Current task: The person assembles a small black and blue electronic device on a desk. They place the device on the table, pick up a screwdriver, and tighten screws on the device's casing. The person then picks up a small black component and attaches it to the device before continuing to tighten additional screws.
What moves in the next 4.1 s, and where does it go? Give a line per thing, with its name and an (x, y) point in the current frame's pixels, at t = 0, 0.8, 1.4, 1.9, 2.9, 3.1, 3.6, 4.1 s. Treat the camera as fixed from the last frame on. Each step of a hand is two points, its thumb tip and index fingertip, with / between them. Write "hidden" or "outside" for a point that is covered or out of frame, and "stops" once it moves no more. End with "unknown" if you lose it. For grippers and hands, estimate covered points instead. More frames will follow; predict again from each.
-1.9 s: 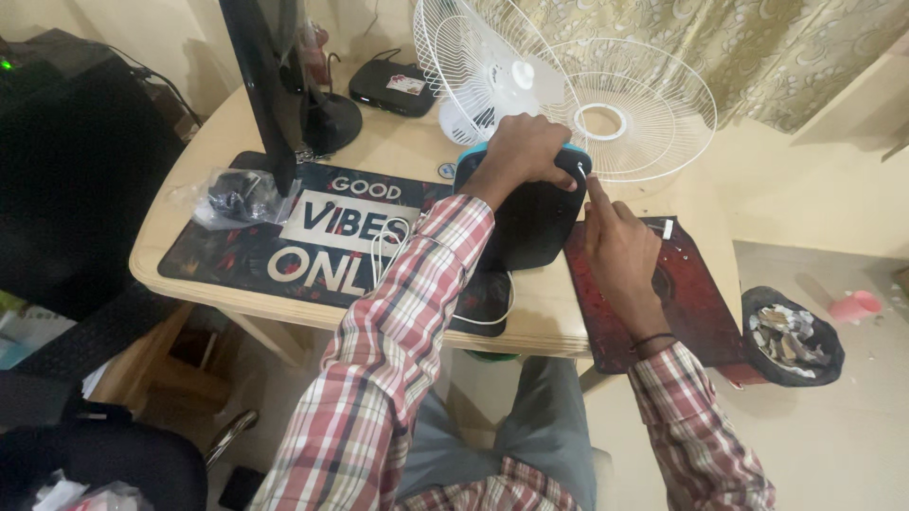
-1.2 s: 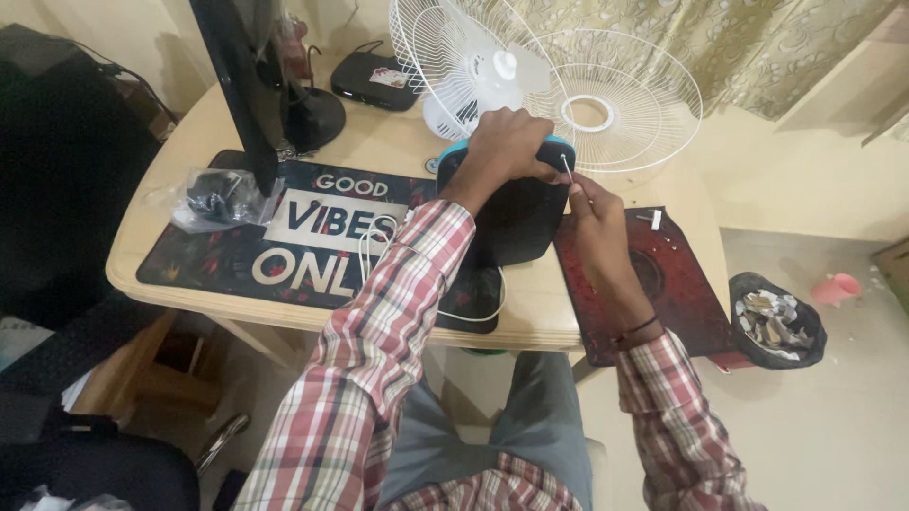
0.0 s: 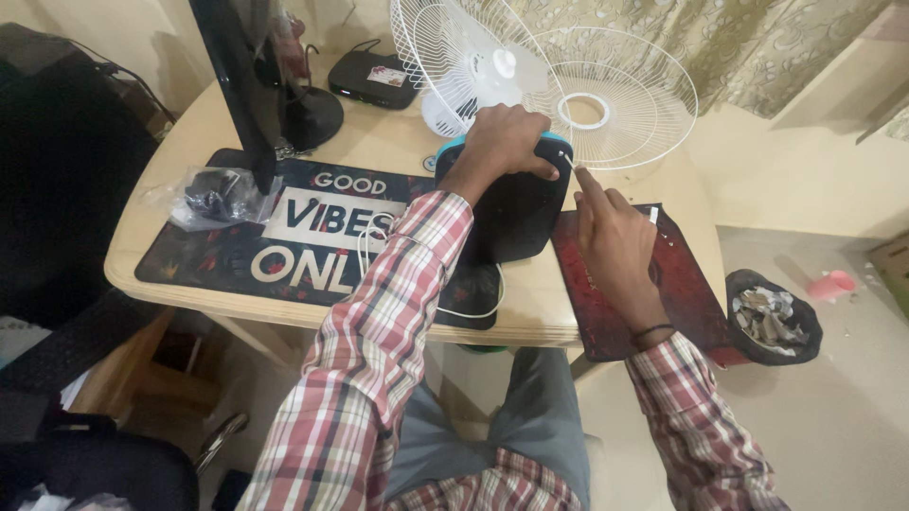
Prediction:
yellow-handled screwdriver: (584, 180) (574, 181) (570, 202) (578, 181) stops
right hand: (580, 197)/(581, 168) (571, 189)/(574, 170) (579, 204)/(556, 205) (575, 201)/(577, 165) stops

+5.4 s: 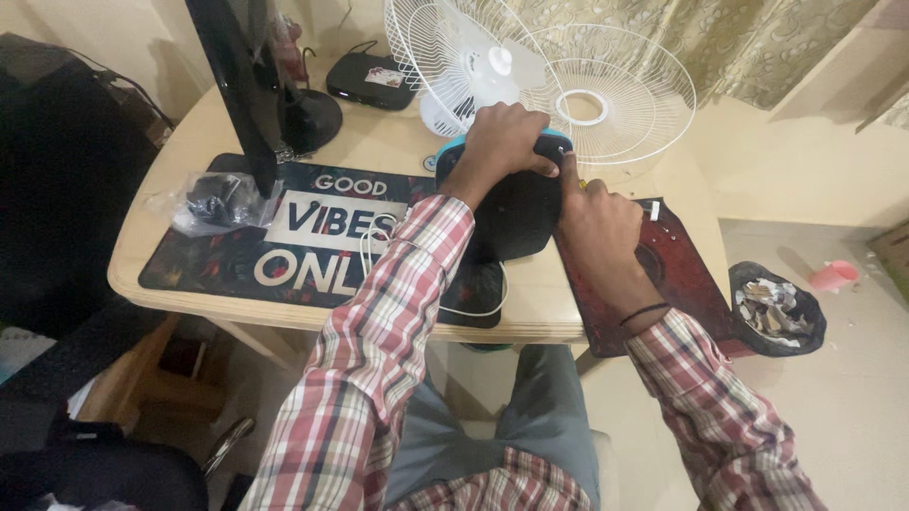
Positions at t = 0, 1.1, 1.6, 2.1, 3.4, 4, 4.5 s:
right hand: (575, 201)/(571, 151) (587, 183)/(570, 177) (577, 186)/(581, 157) (573, 190)/(583, 169) (577, 190)/(577, 160) (578, 199)/(572, 153) (576, 189)/(572, 146)

